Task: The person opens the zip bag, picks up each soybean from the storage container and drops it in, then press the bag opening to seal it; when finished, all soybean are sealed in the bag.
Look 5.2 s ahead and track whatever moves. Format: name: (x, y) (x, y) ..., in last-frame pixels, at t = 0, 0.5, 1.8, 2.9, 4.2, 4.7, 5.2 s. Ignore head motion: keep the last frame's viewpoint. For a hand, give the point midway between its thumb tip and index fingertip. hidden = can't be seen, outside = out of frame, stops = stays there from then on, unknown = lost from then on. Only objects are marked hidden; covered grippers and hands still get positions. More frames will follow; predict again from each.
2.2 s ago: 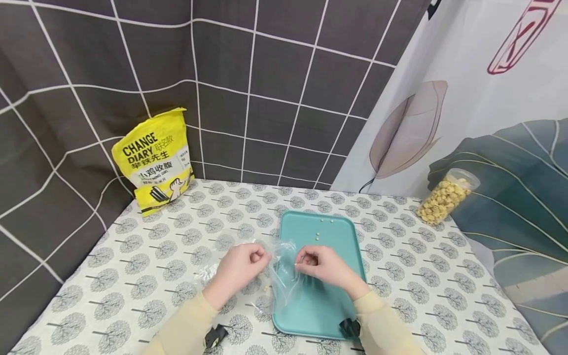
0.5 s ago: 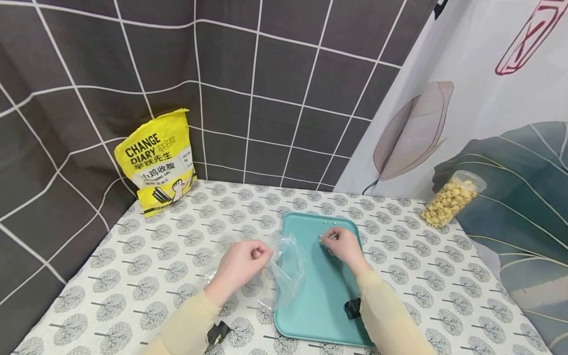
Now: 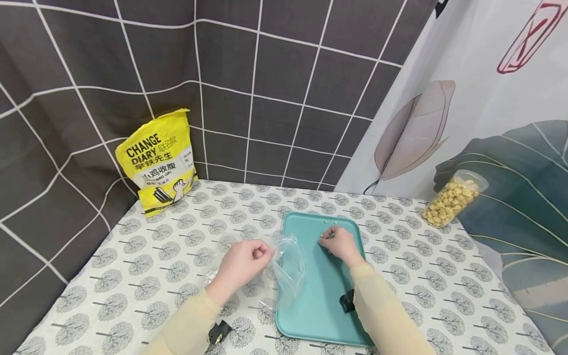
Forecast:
soybean: (320, 240) (321, 242) (301, 261) hidden hidden hidden hidden
right hand: (326, 241) (327, 245) (306, 265) (326, 244) (326, 237) (328, 241) (325, 245)

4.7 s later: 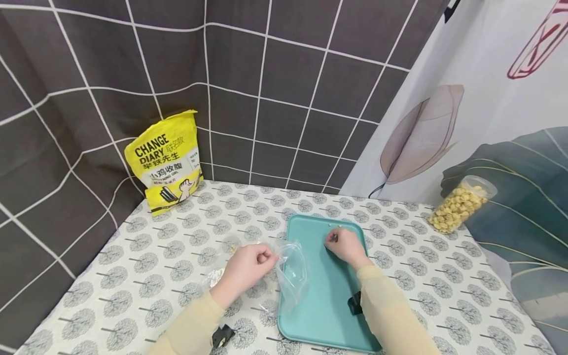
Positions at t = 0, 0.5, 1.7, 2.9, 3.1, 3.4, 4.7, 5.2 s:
soybean: (326, 242) (323, 247) (310, 260) hidden hidden hidden hidden hidden
soybean: (340, 227) (340, 227) (340, 227) (340, 227) (340, 227) (343, 225) (337, 227) (321, 234)
right hand: (331, 244) (329, 248) (313, 263) (343, 231) (344, 229) (348, 226) (341, 228) (325, 235)

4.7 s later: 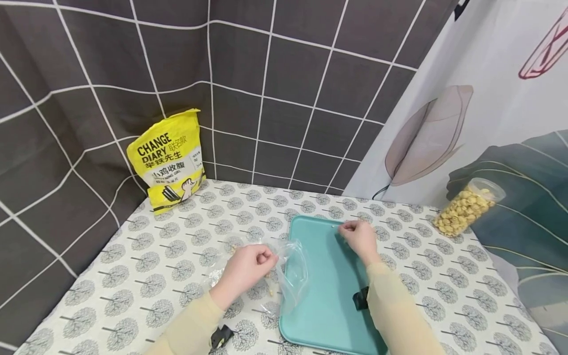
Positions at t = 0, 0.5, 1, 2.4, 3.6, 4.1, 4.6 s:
soybean: (340, 229) (324, 235) (303, 259) hidden hidden hidden hidden
right hand: (344, 230) (328, 237) (307, 262) (333, 240) (339, 229) stops

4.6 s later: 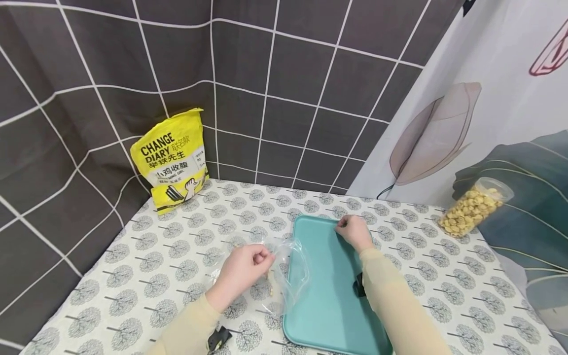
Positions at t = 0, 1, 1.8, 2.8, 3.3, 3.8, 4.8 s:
clear plastic zip bag: (272, 278) (273, 280) (272, 282) (272, 290) (273, 284) (274, 279) (276, 271)
soybean: (338, 227) (321, 249) (309, 255) hidden hidden hidden hidden
left hand: (274, 262) (276, 263) (278, 268) (278, 287) (286, 329) (276, 313) (258, 288)
right hand: (342, 229) (324, 253) (311, 259) (307, 269) (317, 260) (320, 268) (341, 279)

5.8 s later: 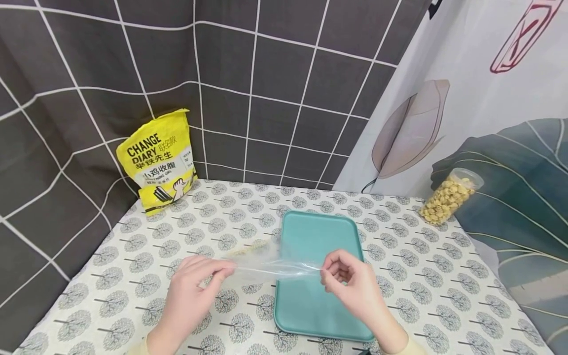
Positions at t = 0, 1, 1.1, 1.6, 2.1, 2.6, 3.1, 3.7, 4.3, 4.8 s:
clear plastic zip bag: (264, 264) (263, 276) (263, 278) (265, 282) (268, 287) (269, 286) (271, 288) (273, 290) stops
left hand: (235, 270) (270, 260) (282, 268) (293, 285) (295, 299) (292, 301) (295, 300) (295, 303) (300, 303) (300, 307)
right hand: (325, 272) (302, 280) (298, 283) (301, 288) (298, 300) (298, 302) (300, 301) (301, 309) (307, 304) (305, 309)

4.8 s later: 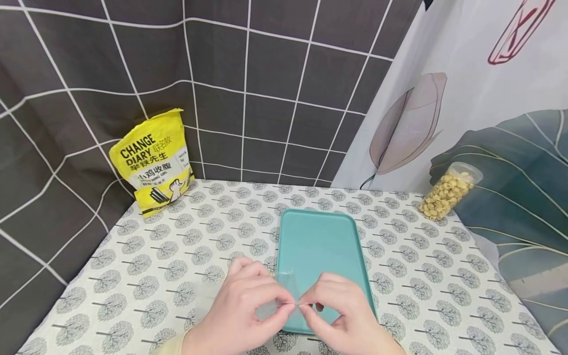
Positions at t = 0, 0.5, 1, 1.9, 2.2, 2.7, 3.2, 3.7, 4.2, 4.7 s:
clear plastic zip bag: (271, 295) (273, 301) (277, 314) (278, 326) (282, 329) (283, 331) (280, 329) (279, 325) (244, 349) (236, 297)
left hand: (297, 308) (295, 323) (294, 339) (278, 334) (267, 326) (249, 314) (228, 306) (218, 302) (159, 321) (190, 255)
right hand: (301, 310) (304, 329) (328, 351) outside (357, 349) (369, 349) (372, 345) (378, 339) unknown

